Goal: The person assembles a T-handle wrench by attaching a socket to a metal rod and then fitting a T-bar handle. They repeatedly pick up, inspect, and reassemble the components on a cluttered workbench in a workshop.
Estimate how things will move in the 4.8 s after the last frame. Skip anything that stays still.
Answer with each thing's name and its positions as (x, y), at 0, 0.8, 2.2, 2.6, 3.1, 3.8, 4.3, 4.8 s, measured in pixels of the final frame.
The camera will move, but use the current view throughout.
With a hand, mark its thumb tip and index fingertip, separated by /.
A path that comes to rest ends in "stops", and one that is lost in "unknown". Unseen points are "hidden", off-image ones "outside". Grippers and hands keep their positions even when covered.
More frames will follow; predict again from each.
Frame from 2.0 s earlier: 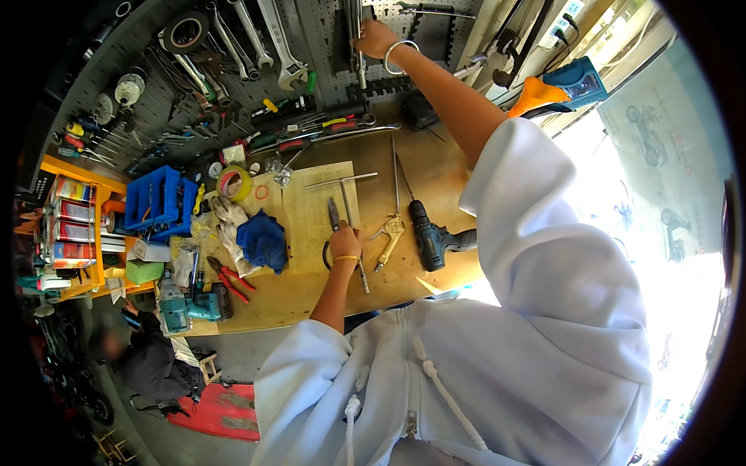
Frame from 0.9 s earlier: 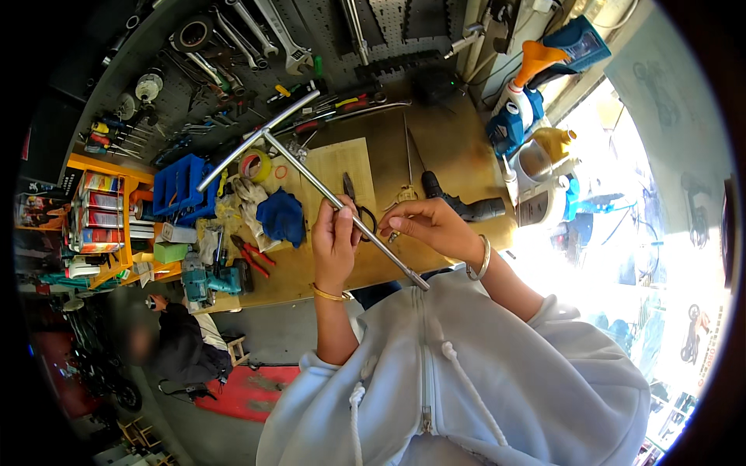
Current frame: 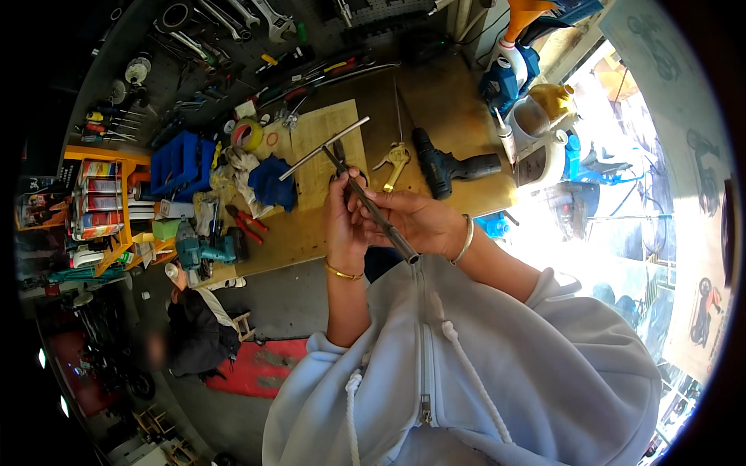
steel T-handle socket wrench: (360, 195) (364, 197) (366, 170) (366, 174) (354, 182) (319, 147) (309, 155) (332, 169)
left hand: (342, 173)/(354, 177) (352, 177)/(365, 179) (351, 164)/(363, 153) (351, 170)/(362, 156) (341, 165)/(355, 161) (316, 142)/(321, 134) (322, 163)/(326, 161) (341, 180)/(346, 173)
right hand: (374, 192)/(360, 205) (374, 190)/(367, 195) (374, 160)/(364, 164) (374, 161)/(364, 167) (360, 170)/(350, 176) (336, 174)/(333, 173) (346, 179)/(342, 172) (360, 196)/(358, 188)

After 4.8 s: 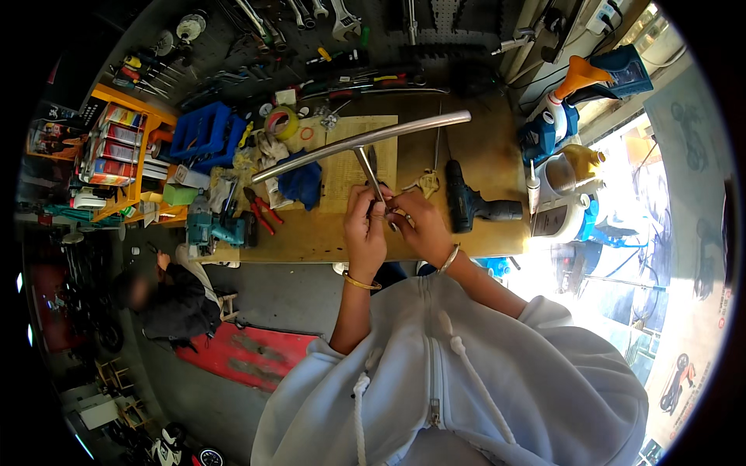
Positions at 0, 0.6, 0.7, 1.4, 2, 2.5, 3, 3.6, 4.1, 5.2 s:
steel T-handle socket wrench: (374, 185) (380, 178) (380, 177) (372, 189) (387, 198) (389, 197) (409, 223) (397, 366) (372, 444) outside
left hand: (382, 199)/(389, 194) (391, 206)/(392, 196) (391, 206)/(391, 196) (386, 205)/(385, 199) (377, 203)/(374, 194) (375, 202)/(378, 194) (389, 222)/(395, 218) (376, 353)/(377, 355) (358, 436)/(361, 436) outside
right hand: (393, 217)/(393, 209) (397, 226)/(397, 219) (397, 226)/(396, 219) (392, 221)/(389, 209) (391, 208)/(391, 178) (400, 202)/(399, 186) (416, 232)/(416, 218) (395, 374)/(397, 364) (372, 448)/(368, 439) outside

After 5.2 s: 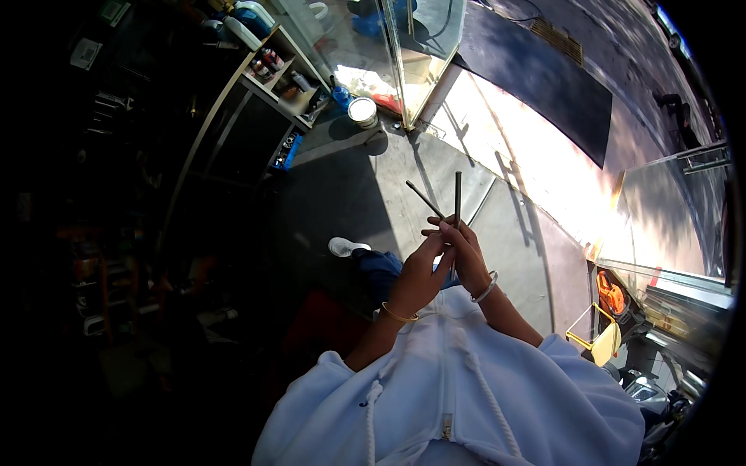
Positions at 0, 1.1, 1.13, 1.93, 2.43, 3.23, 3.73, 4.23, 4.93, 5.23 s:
steel T-handle socket wrench: (438, 213) (384, 187) (379, 187) (217, 147) (169, 151) (156, 119) (147, 117) (146, 106) (129, 94) (127, 83)
left hand: (452, 252)/(451, 235) (395, 225)/(404, 224) (388, 223)/(396, 222) (206, 183)/(209, 183) (173, 163)/(166, 151) (148, 128)/(149, 129) (143, 120)/(144, 120) (146, 114)/(146, 112) (134, 106)/(128, 100) (137, 91)/(125, 88)
right hand: (446, 225)/(434, 223) (438, 194)/(445, 223) (421, 197)/(430, 221) (229, 133)/(237, 151) (167, 149)/(177, 151) (153, 71)/(155, 75) (146, 101)/(146, 100) (135, 110)/(138, 105) (121, 95)/(125, 91) (119, 84)/(123, 80)

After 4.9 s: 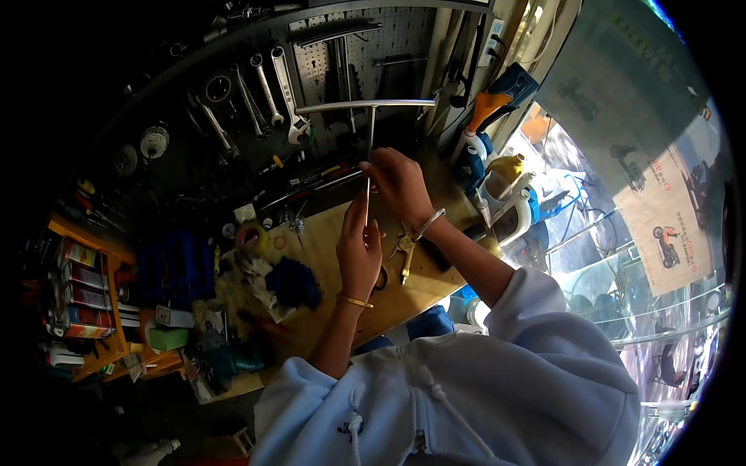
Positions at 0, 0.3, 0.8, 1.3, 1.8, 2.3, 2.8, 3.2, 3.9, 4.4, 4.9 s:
steel T-handle socket wrench: (368, 169) (362, 124) (352, 89) (349, 92) stops
left hand: (376, 225)/(368, 193) (380, 178)/(365, 140) (377, 131)/(358, 97) (376, 132)/(355, 100) unknown
right hand: (366, 167)/(378, 167) (358, 114)/(369, 116) (347, 80)/(356, 83) (345, 84)/(353, 86) (343, 80)/(352, 82) (339, 80)/(345, 79) (336, 80)/(345, 77) (349, 121)/(353, 108) (394, 259)/(401, 264) (406, 274)/(406, 273) (396, 282)/(399, 283)

